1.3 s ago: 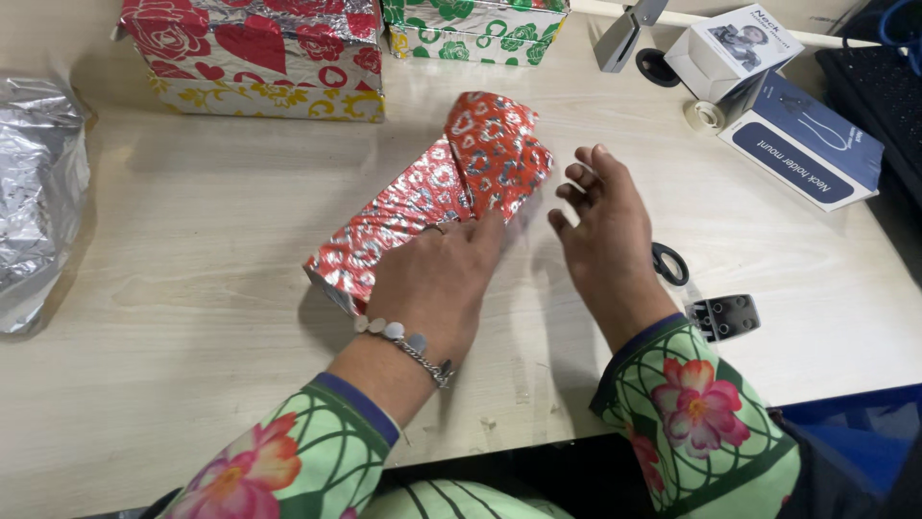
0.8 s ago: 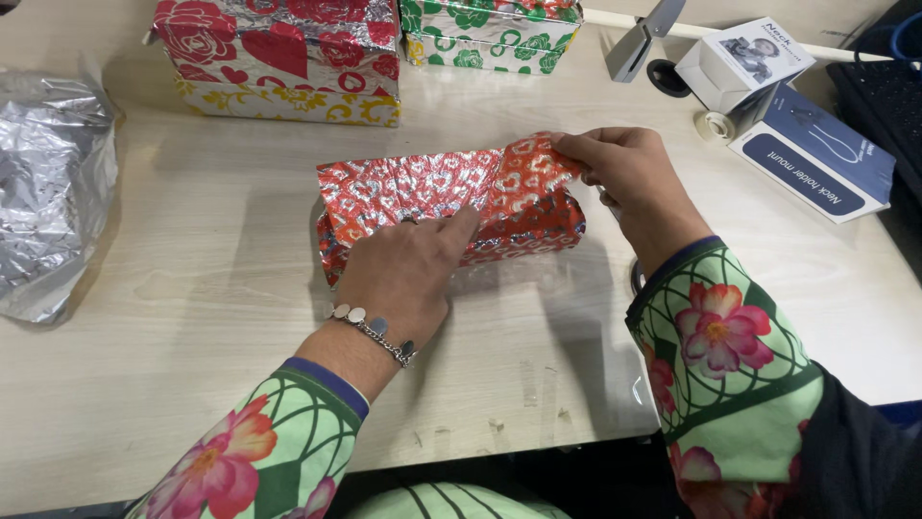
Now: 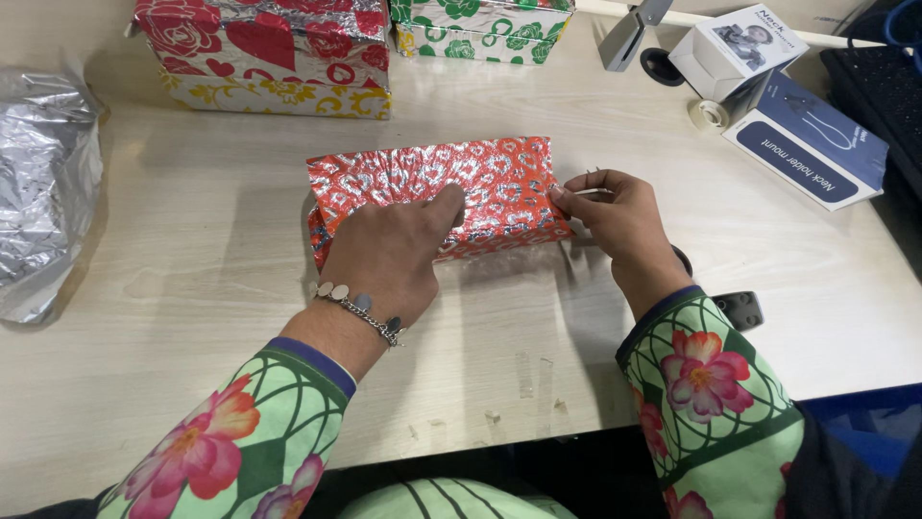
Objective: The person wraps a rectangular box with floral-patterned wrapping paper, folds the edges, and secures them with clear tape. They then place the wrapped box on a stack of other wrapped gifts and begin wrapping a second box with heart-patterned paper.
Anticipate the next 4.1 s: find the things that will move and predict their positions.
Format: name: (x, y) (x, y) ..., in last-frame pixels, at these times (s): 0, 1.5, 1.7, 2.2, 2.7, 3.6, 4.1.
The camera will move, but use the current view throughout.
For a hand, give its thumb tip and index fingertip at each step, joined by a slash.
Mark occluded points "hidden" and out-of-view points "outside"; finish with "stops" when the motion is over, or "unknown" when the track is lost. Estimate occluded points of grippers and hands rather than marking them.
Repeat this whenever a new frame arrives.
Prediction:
box in orange heart-patterned foil paper: (438, 202) (431, 174) (429, 174) (427, 167) (423, 169) (424, 175) (425, 182)
left hand: (416, 242)/(445, 216) (416, 215)/(442, 204) (414, 214)/(440, 206) (415, 205)/(436, 199) (420, 203)/(431, 204) (413, 214)/(435, 209) (420, 215)/(440, 209)
right hand: (555, 191)/(566, 190) (620, 258)/(619, 247) (624, 271)/(621, 257) (440, 380)/(439, 304) (471, 374)/(466, 358) (518, 316)/(517, 306) (566, 299)/(565, 288)

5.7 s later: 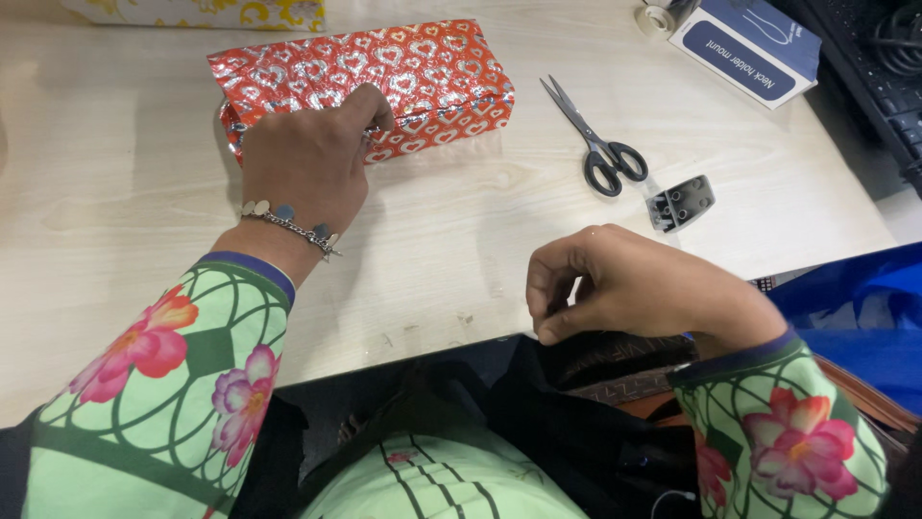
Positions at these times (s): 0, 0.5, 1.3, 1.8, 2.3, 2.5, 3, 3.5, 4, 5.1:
strip of clear tape: (537, 332) hidden hidden (505, 177) (550, 36) (517, 70) (438, 116) (457, 108) (434, 105) (433, 163)
left hand: (368, 131)/(376, 128) (350, 140)/(376, 127) (358, 136)/(381, 127) (354, 142)/(376, 134) (390, 153)/(384, 108) (434, 150)/(396, 97) (442, 129)/(405, 118) (414, 142)/(395, 123) (397, 148)/(375, 130) (353, 151)/(371, 136)
right hand: (543, 332)/(539, 317) (536, 394)/(524, 383) (520, 444)/(516, 445) (525, 185)/(509, 162) (679, 32)/(594, 30) (636, 53)/(560, 65) (515, 89)/(456, 81) (495, 92)/(501, 79) (461, 79)/(475, 37) (447, 169)/(449, 117)

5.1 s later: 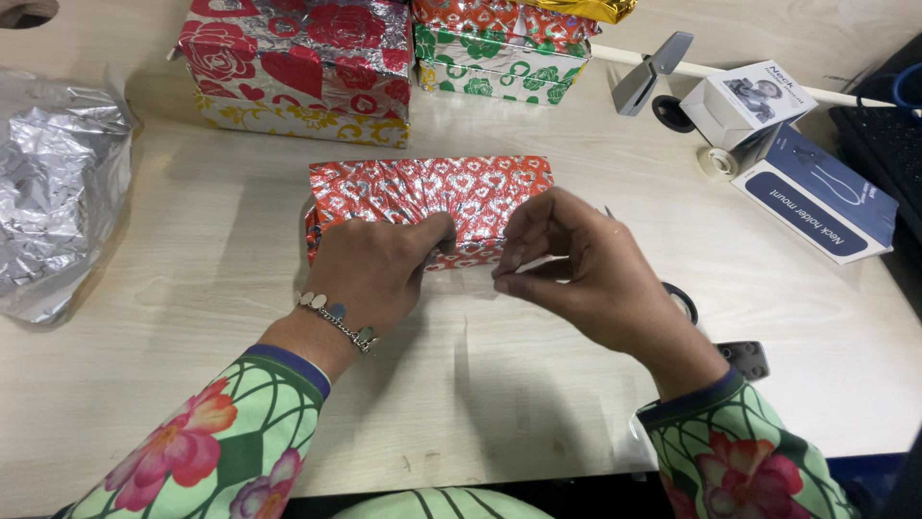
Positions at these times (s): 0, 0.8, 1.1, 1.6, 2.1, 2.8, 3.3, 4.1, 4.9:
strip of clear tape: (493, 280) (475, 247) (483, 241) (479, 227) (475, 231) (471, 222) (472, 207) hidden hidden
left hand: (420, 253)/(438, 242) (418, 249)/(436, 240) (416, 250)/(436, 242) (428, 250)/(450, 236) (439, 275)/(473, 258) (443, 276)/(465, 267) (442, 285)/(456, 272) (429, 272)/(455, 230) (465, 282)/(467, 153)
right hand: (504, 286)/(512, 241) (487, 252)/(494, 211) (492, 236)/(502, 194) (488, 215)/(502, 175) (486, 216)/(489, 173) (475, 199)/(489, 164) (481, 155)/(488, 149) (558, 147)/(536, 162) (608, 165)/(567, 190)

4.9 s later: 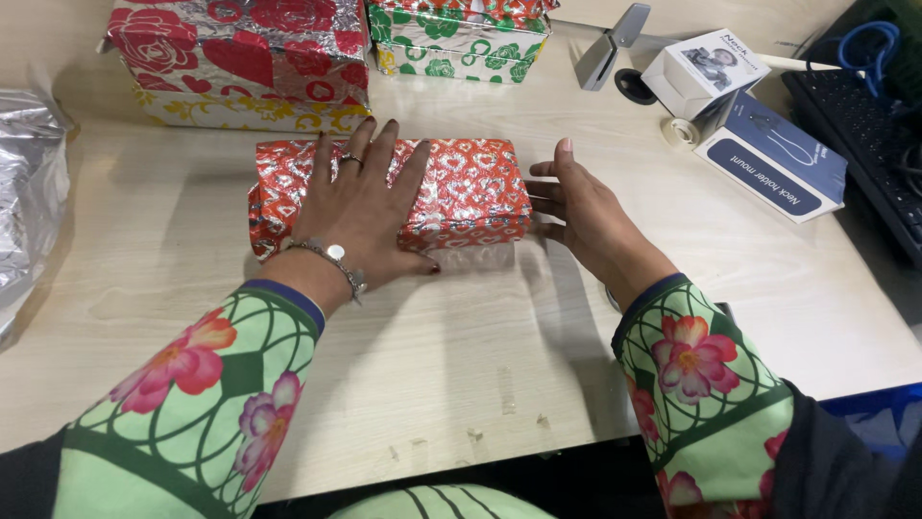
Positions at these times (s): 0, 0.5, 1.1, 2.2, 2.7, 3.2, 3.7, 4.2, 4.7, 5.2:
box in orange heart-patterned foil paper: (392, 196) (455, 160) (541, 148) (494, 129) (489, 134) (482, 132) (478, 136) stops
left hand: (435, 271)/(426, 139) (464, 237)/(424, 99) (469, 186)/(456, 123) (423, 182)/(399, 110) (413, 194)/(398, 150) (438, 169)/(367, 76) (439, 139)/(418, 73) (443, 122)/(425, 95) (423, 97)/(413, 85) (425, 92)/(416, 81)
right hand: (567, 143)/(531, 171) (580, 178)/(537, 184) (544, 176)/(546, 125) (477, 168)/(498, 107) (466, 195)/(476, 138) (494, 186)/(551, 76) (541, 143)/(571, 95) (565, 125)/(553, 121) (578, 105)/(552, 113) (573, 105)/(554, 95)

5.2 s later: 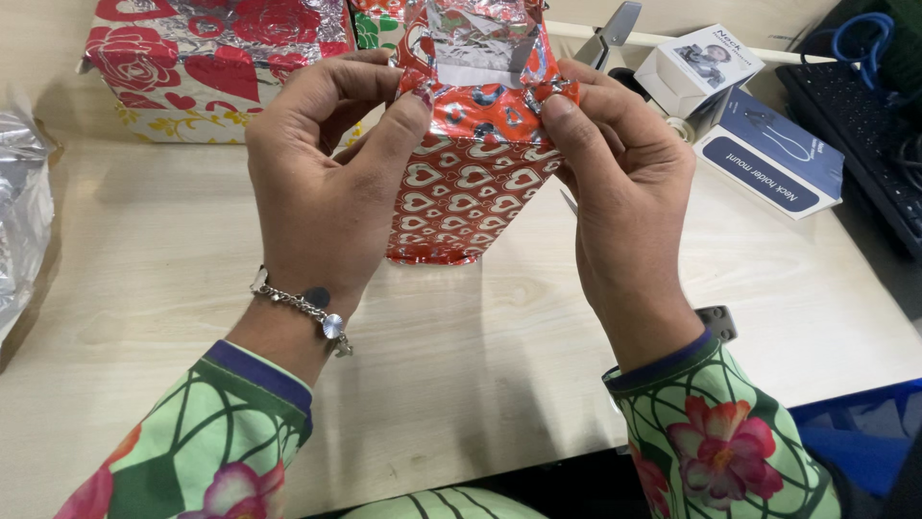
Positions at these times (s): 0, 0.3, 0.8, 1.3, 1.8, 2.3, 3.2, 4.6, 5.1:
box in orange heart-patterned foil paper: (470, 147) (466, 149) (458, 181) (460, 177) (460, 179) (461, 170) (463, 172) (456, 176) (469, 187)
left hand: (416, 99)/(406, 87) (412, 121)/(399, 103) (401, 168)/(389, 144) (400, 160)/(391, 146) (389, 156)/(354, 112) (409, 149)/(367, 106) (438, 198)/(398, 122) (400, 114)/(394, 121) (433, 242)/(371, 82)
right hand: (565, 109)/(546, 99) (562, 127)/(546, 117) (559, 161)/(543, 138) (559, 155)/(546, 140) (557, 152)/(600, 128) (557, 154)/(574, 136) (550, 199)/(562, 142) (561, 121)/(551, 129) (666, 65)/(574, 98)

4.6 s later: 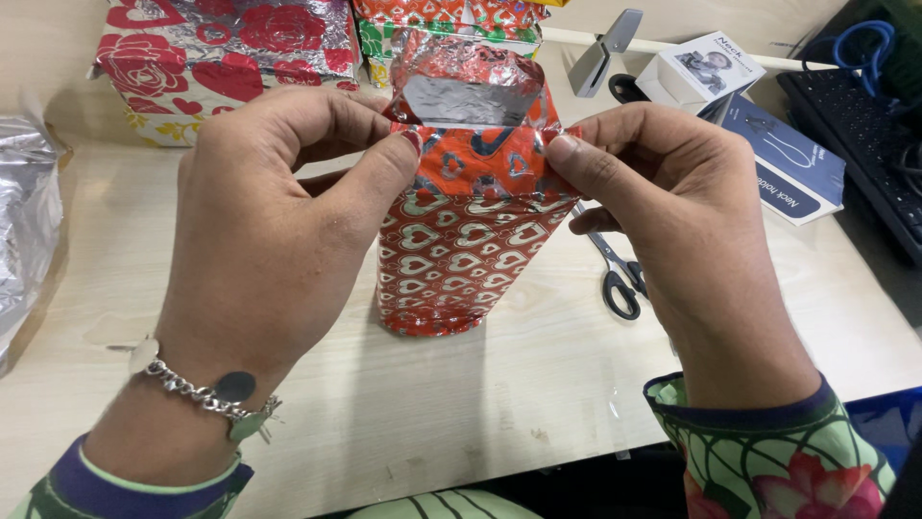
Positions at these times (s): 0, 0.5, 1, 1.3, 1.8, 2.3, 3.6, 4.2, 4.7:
box in orange heart-patterned foil paper: (461, 199) (473, 209) (451, 177) (427, 175) (452, 192) (449, 195) (451, 189) (454, 193) (450, 185)
left hand: (404, 139)/(399, 144) (437, 264)/(376, 104) (424, 183)/(411, 141) (441, 231)/(387, 118) (423, 182)/(389, 99) (424, 134)/(388, 105) (389, 126)/(361, 143) (427, 138)/(366, 150) (422, 153)/(367, 122)
right hand: (567, 144)/(557, 151) (675, 89)/(580, 118) (533, 204)/(494, 174) (502, 213)/(484, 179) (554, 137)/(558, 105) (535, 135)/(543, 127) (512, 130)/(529, 129) (495, 144)/(512, 130) (527, 111)/(529, 115)

